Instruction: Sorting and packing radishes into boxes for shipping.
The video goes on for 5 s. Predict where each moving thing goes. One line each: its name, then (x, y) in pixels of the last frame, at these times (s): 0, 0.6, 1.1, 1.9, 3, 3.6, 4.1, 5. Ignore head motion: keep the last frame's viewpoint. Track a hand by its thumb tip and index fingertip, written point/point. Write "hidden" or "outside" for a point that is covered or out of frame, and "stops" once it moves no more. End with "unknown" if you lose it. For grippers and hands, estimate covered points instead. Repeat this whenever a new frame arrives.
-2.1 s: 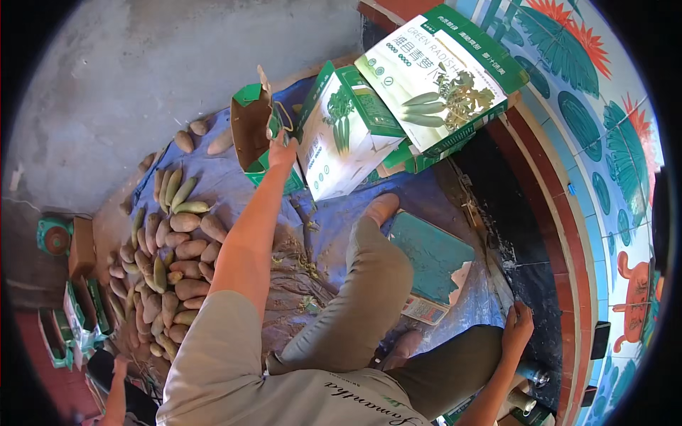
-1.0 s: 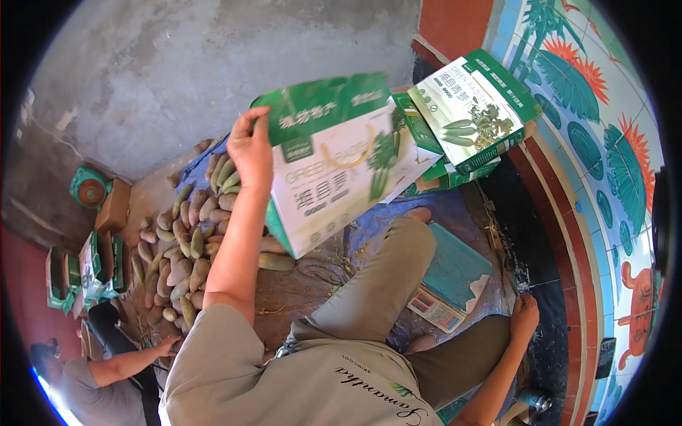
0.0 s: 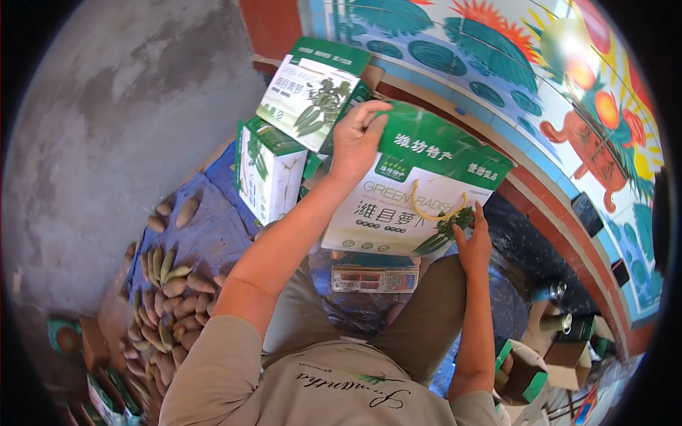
green and white radish carton: (410, 186) (406, 207) (392, 204) (398, 204) stops
left hand: (388, 120)/(392, 111) (372, 154)/(373, 135) (361, 157)/(363, 137) (367, 217)/(369, 204) (376, 217)/(380, 212) (381, 246)/(385, 216) (373, 239)/(375, 213) (377, 236)/(375, 223)
right hand: (461, 228)/(483, 204) (450, 220)/(466, 193) (437, 202)/(444, 175) (422, 222)/(426, 212) (429, 219)/(429, 216) (402, 255)/(408, 221) (406, 246)/(408, 213) (408, 239)/(411, 227)

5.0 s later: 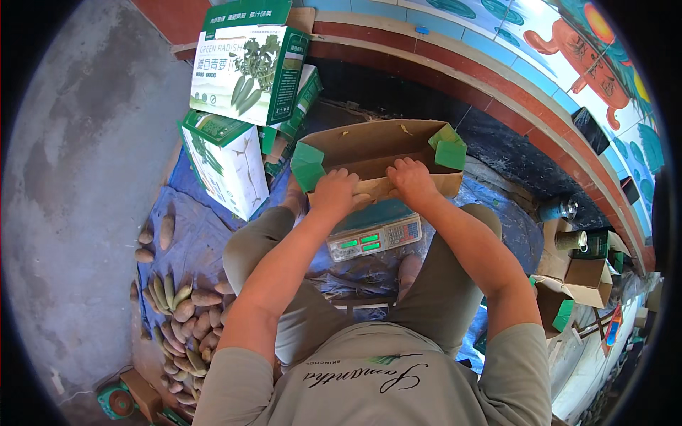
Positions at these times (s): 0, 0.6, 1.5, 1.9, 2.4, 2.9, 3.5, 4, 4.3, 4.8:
left hand: (361, 198)/(354, 185) (356, 198)/(351, 191) (317, 186)/(317, 187) (332, 191)/(324, 187) (318, 187)/(316, 186) (346, 189)/(337, 181) (359, 188)/(353, 182) (351, 194)/(350, 172) (350, 196)/(348, 176) (348, 195)/(346, 178)
right hand: (397, 191)/(397, 177) (395, 185)/(392, 181) (425, 175)/(424, 172) (425, 174)/(424, 170) (425, 172)/(422, 169) (417, 175)/(415, 169) (389, 180)/(388, 178) (400, 189)/(400, 171) (398, 191)/(398, 170) (395, 192)/(397, 172)

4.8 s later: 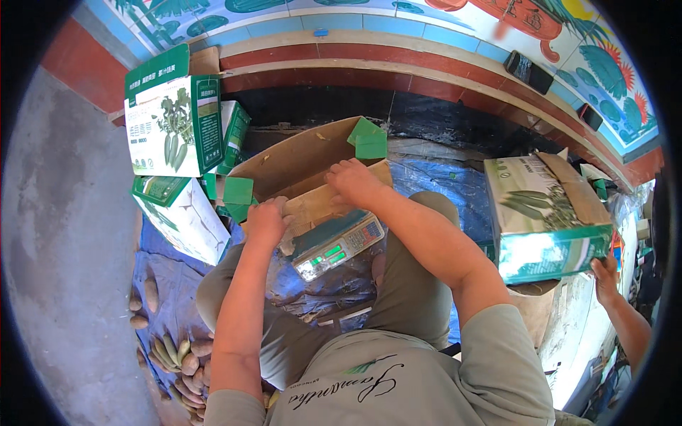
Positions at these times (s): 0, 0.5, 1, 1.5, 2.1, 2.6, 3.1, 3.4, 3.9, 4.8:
green and white radish carton: (306, 177) (306, 176) (304, 177) (307, 176) (310, 176) (298, 182) (326, 177) (309, 183) (313, 184) (219, 267)
green and white radish carton: (546, 216) (546, 216) (546, 216) (448, 173) (473, 188) (462, 193) (491, 201) (478, 196) (488, 187) (447, 64)
left hand: (294, 219)/(287, 203) (292, 218)/(286, 203) (292, 219)/(287, 204) (293, 218)/(287, 206) (295, 218)/(291, 202) (290, 226)/(283, 214) (318, 221)/(309, 211) (305, 226)/(296, 208) (314, 223)/(304, 203) (318, 208)/(286, 168)
right hand: (339, 202)/(335, 182) (337, 199)/(332, 183) (337, 184)/(336, 172) (427, 183)/(433, 178) (479, 214)/(502, 200) (474, 223)/(477, 220) (493, 237)/(495, 234) (482, 232)/(479, 234) (500, 231)/(505, 226) (527, 146)/(529, 128)

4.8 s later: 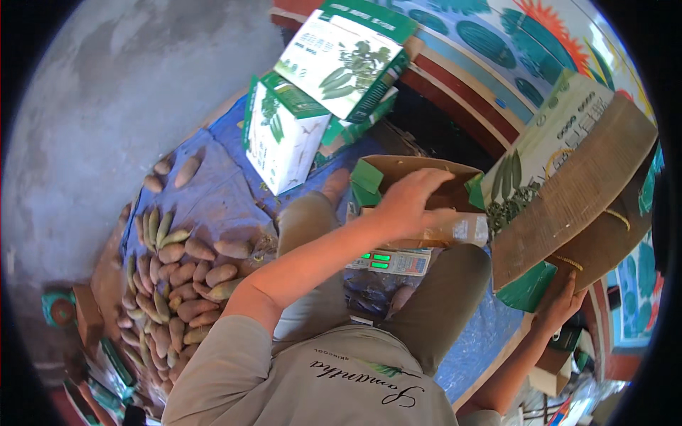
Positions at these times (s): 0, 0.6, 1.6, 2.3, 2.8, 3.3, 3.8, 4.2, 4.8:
green and white radish carton: (565, 192) (298, 104) (241, 192) (236, 189) (240, 177) (239, 186) stops
left hand: (452, 217)/(450, 175) (297, 176)/(264, 149) (229, 218)/(226, 212) (226, 214)/(220, 208) (230, 205)/(218, 194) (231, 217)/(216, 217) (241, 268)/(234, 266) (268, 312)/(262, 314) (294, 281)/(292, 265)
right hand: (575, 273)/(582, 264) (383, 144)/(388, 112) (431, 236)/(436, 212) (424, 229)/(431, 225) (428, 229)/(431, 222) (426, 229)/(429, 222) (428, 233)/(433, 224) (436, 234)/(439, 218) (434, 234)/(434, 219)

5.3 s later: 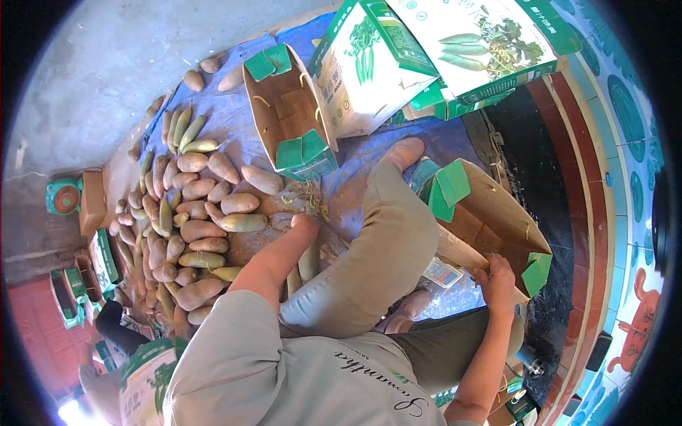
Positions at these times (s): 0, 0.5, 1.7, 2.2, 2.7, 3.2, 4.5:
long green radish: (309, 258) (303, 260) (293, 230) (298, 233) (298, 225) (302, 222) (446, 191)
left hand: (314, 235)/(314, 222) (298, 254)/(299, 244) (288, 246)/(290, 239) (288, 234)/(287, 232) (293, 214)/(287, 213) (290, 206)/(285, 204) (320, 131)/(311, 157)
right hand: (483, 273)/(490, 257) (479, 272)/(487, 257) (470, 263)/(478, 252) stops

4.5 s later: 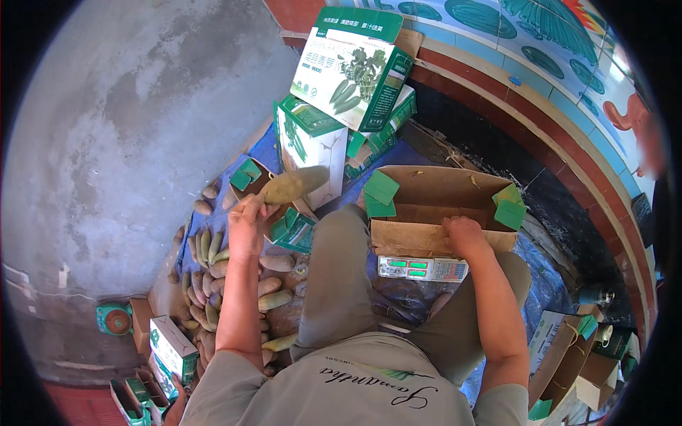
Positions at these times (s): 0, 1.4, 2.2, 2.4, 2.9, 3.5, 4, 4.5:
muddy brownish radish: hidden hidden (321, 288) (321, 288) (321, 288) (321, 298) (318, 311) (279, 252)
left hand: (261, 199)/(262, 214) (434, 197)/(436, 187) (312, 273)/(310, 272) (313, 302)/(310, 301) (338, 314)/(329, 300) (338, 300)/(329, 286) (341, 315)/(333, 304) (298, 258)/(286, 252)

